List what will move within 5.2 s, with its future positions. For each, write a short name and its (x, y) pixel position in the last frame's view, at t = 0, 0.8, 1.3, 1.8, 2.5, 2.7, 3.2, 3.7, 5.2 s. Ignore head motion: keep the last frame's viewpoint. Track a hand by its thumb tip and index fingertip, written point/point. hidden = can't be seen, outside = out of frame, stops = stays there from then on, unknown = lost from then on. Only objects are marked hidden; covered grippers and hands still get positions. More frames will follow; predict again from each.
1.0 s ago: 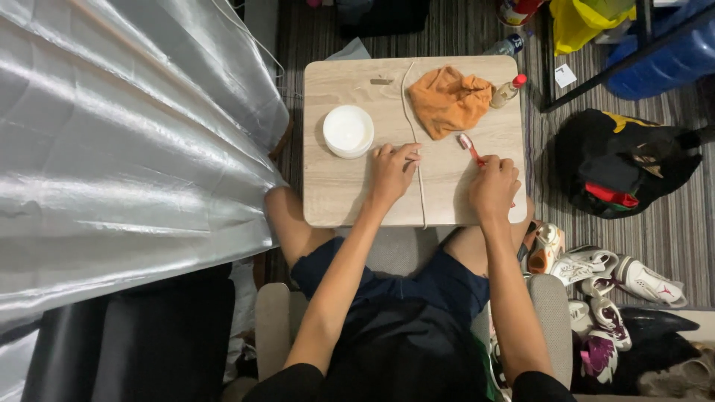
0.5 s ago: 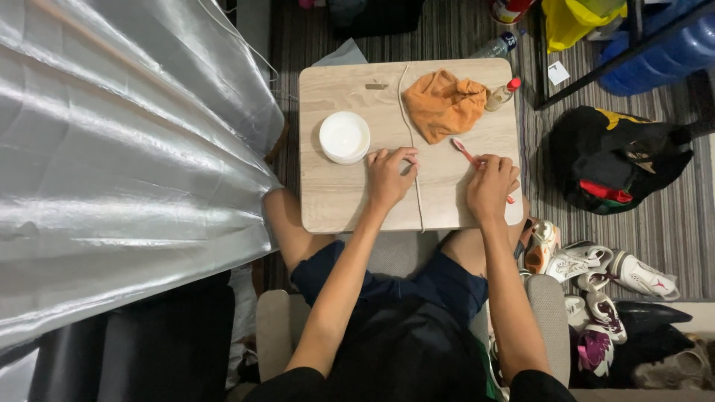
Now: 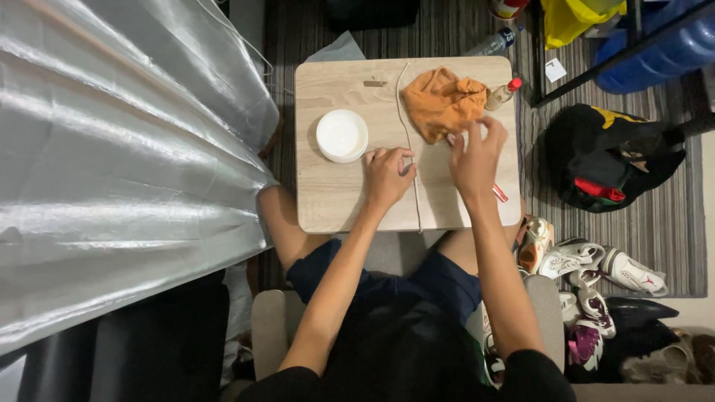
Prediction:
orange cloth: (442, 103) (438, 60) (447, 229) (450, 228) (447, 244) (444, 239) (454, 224) (437, 254) (449, 225)
right hand: (460, 134)/(464, 124) (460, 80)/(454, 72) (456, 209)/(455, 197) (416, 188)/(412, 177) (417, 239)/(415, 223) (425, 240)/(423, 232) (416, 188)/(413, 183) (447, 236)/(451, 230) (414, 202)/(411, 193)

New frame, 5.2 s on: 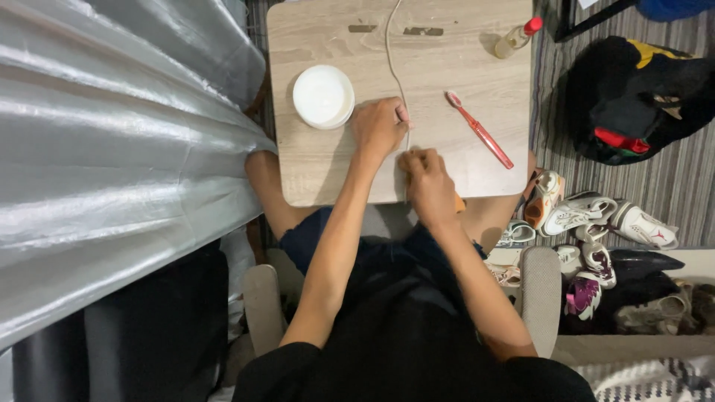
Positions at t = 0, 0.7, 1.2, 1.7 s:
orange cloth: (449, 194) (441, 211) (447, 188) (441, 206)
right hand: (411, 170)/(407, 160) (407, 216)/(405, 210) (407, 162)/(405, 150) (401, 203)/(400, 191)

